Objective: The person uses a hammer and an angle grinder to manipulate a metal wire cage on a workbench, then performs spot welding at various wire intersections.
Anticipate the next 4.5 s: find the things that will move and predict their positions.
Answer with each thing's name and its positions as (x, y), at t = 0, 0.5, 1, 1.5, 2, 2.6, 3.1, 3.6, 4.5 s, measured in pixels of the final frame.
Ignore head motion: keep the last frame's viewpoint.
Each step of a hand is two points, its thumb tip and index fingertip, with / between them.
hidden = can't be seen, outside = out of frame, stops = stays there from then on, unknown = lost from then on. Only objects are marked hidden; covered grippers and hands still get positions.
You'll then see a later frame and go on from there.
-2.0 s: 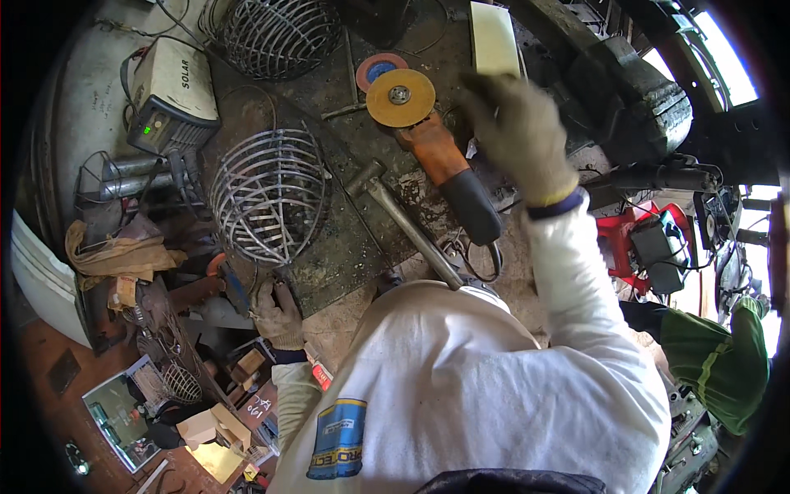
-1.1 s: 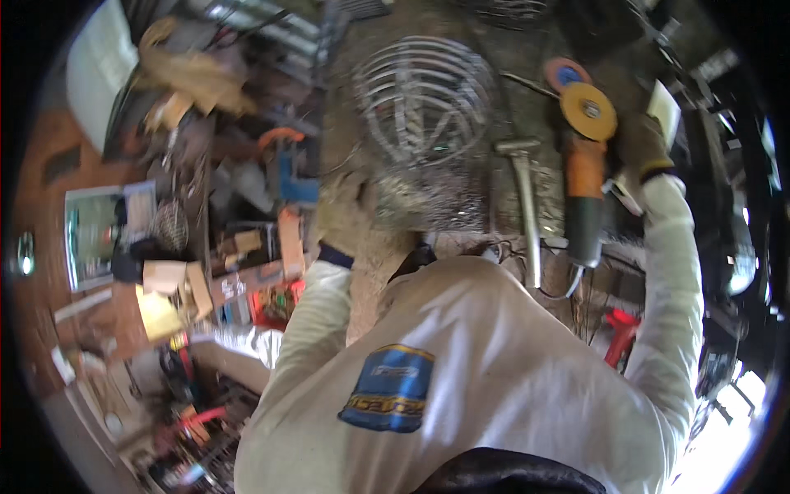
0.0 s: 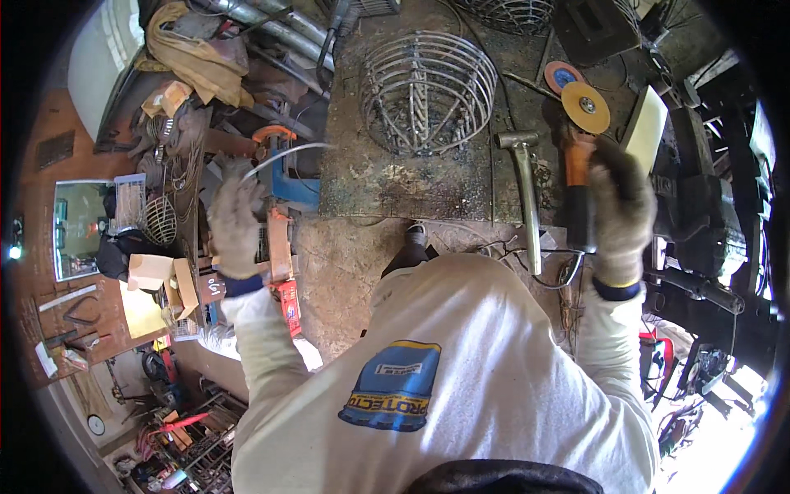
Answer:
curved metal rod: (284, 152) (423, 120) (432, 101) (431, 106) (430, 108) (430, 107) (430, 108) (433, 110) (434, 118)
left hand: (248, 189)/(248, 174) (366, 149)/(371, 133) (372, 146)/(378, 136) (369, 152)/(370, 140) (370, 148)/(379, 145) (368, 145)/(380, 143) (369, 142)/(382, 140) (379, 144)/(381, 144) (376, 149)/(382, 149)
right hand: (592, 168)/(600, 140) (465, 158)/(459, 165) (474, 143)/(483, 142) (482, 153)/(486, 146) stops

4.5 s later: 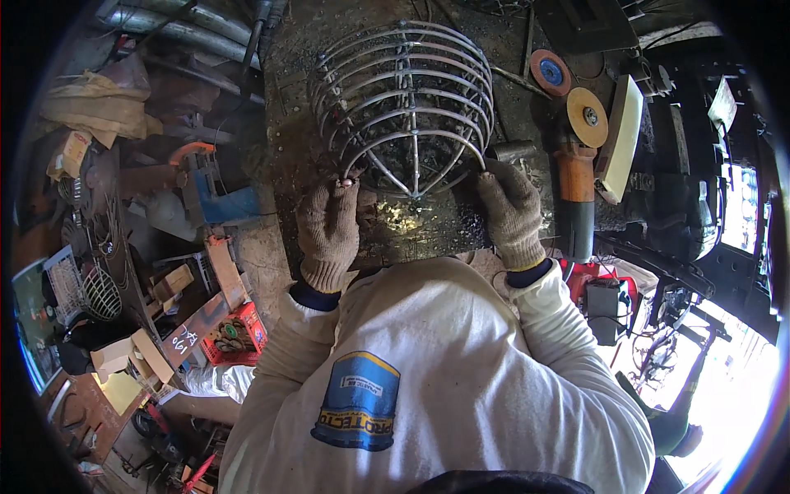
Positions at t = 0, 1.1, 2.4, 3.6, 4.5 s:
welding electrode holder with rod: hidden hidden (686, 272) (705, 228) (634, 168)
right hand: (480, 180)/(477, 166) (600, 226)/(592, 207) (672, 251)/(663, 264) (689, 251)/(679, 225) (644, 211)/(634, 166)

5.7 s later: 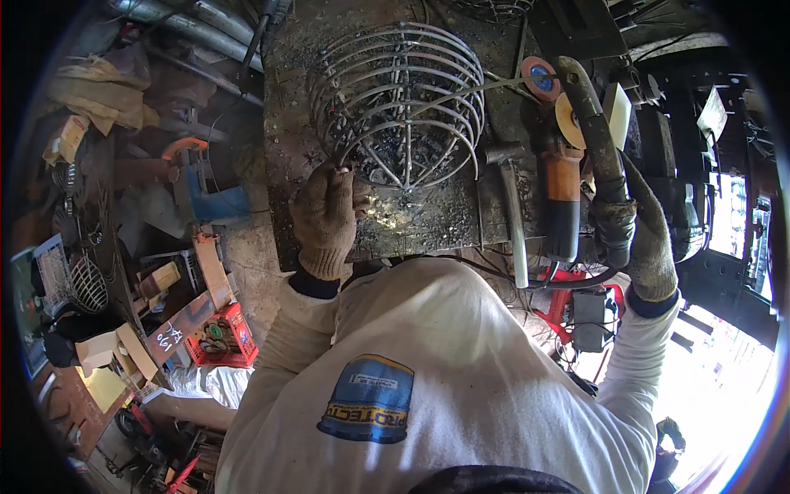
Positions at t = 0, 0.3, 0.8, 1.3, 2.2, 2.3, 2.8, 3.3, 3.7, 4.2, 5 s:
welding electrode holder with rod: (604, 161) (601, 160) (601, 160) (627, 157) (602, 161) (601, 161) (602, 160) (595, 161) (600, 161) (600, 162) (623, 161)
right hand: (611, 198)/(611, 149) (607, 195)/(607, 147) (615, 197)/(609, 147) (634, 202)/(626, 154) (615, 200)/(607, 155) (614, 200)/(611, 148) (614, 199)/(609, 149) (609, 198)/(605, 146) (615, 200)/(607, 146) (615, 198)/(609, 147) (625, 202)/(617, 157)

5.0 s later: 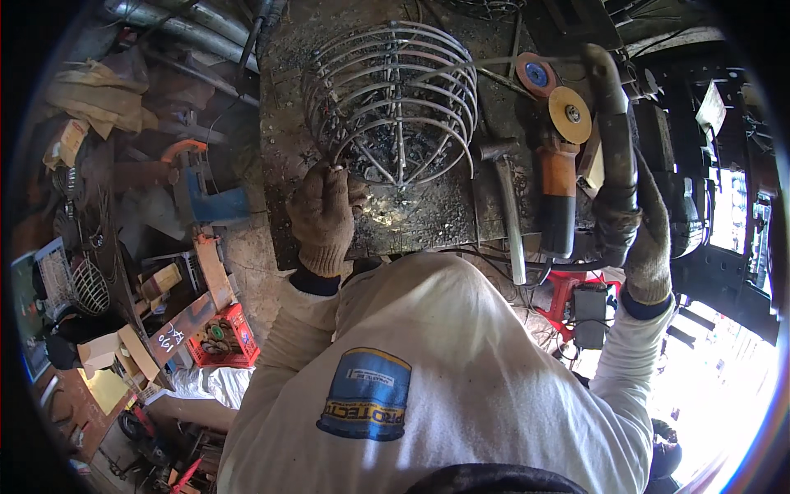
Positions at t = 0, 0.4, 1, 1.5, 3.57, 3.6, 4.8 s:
welding electrode holder with rod: (618, 154) (640, 164) (631, 166) (597, 164) (543, 119) (540, 118) (546, 147)
right hand: (621, 196)/(613, 152) (630, 211)/(633, 169) (629, 207)/(632, 171) (610, 204)/(622, 170) (553, 136)/(575, 107) (552, 136)/(574, 105) (568, 187)/(591, 147)

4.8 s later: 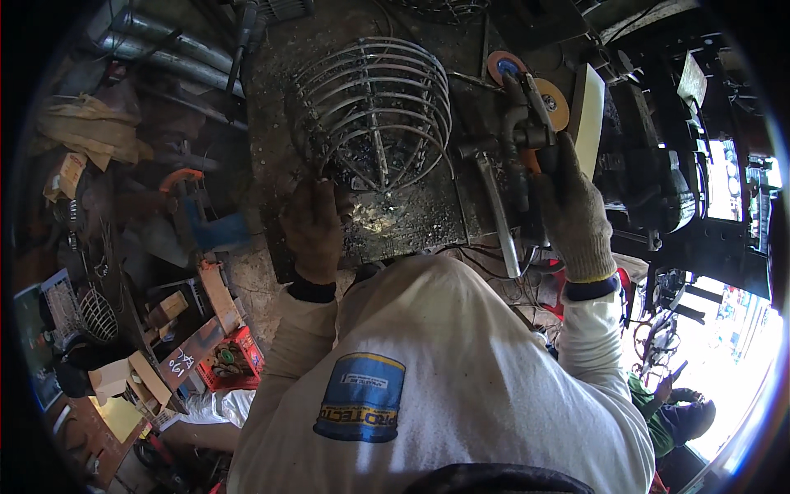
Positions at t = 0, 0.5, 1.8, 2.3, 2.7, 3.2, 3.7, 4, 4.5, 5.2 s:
welding electrode holder with rod: (521, 138) (542, 151) (540, 155) (542, 152) (536, 150) (587, 147) (638, 147) (667, 127) (601, 116) (583, 123)
left hand: (322, 181)/(321, 167) (337, 195)/(325, 181) (333, 188)/(325, 174) (341, 195)/(325, 174) (339, 192)/(328, 179) (324, 186)/(329, 179) (327, 184)/(316, 177) (329, 186)/(332, 190) (331, 188)/(328, 179) (328, 185)/(329, 180)
right hand: (547, 174)/(565, 132) (561, 174)/(576, 144) (556, 171)/(563, 145) (556, 173)/(576, 141) (555, 178)/(575, 142) (554, 190)/(561, 166) (647, 200)/(655, 165) (694, 167)/(682, 176) (616, 163)/(611, 115) (603, 163)/(591, 119)

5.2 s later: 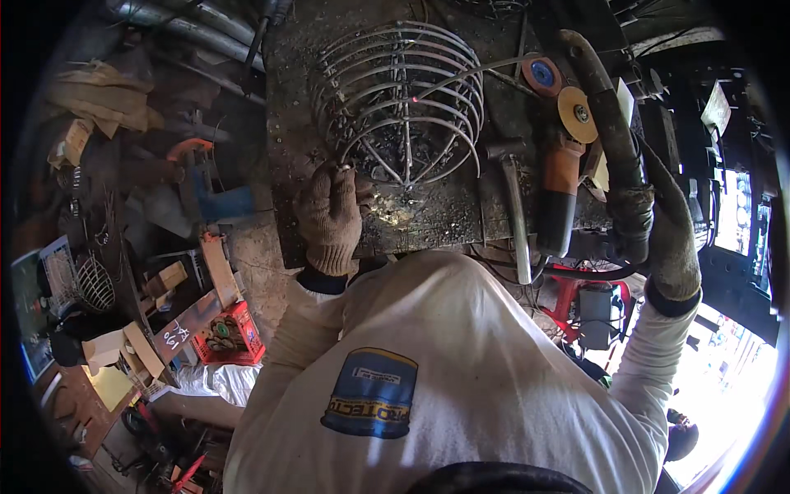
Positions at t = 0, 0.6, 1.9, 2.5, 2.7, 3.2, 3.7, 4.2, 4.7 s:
welding electrode holder with rod: (617, 142) (617, 141) (629, 122) (613, 129) (616, 132) (623, 144) (626, 155) (617, 156) (609, 154)
right hand: (632, 186)/(625, 139) (635, 191)/(626, 147) (639, 168)/(635, 128) (633, 175)/(630, 133) (634, 175)/(627, 135) (639, 191)/(634, 143) (630, 202)/(631, 154) (631, 213)/(626, 156) (622, 207)/(620, 152)

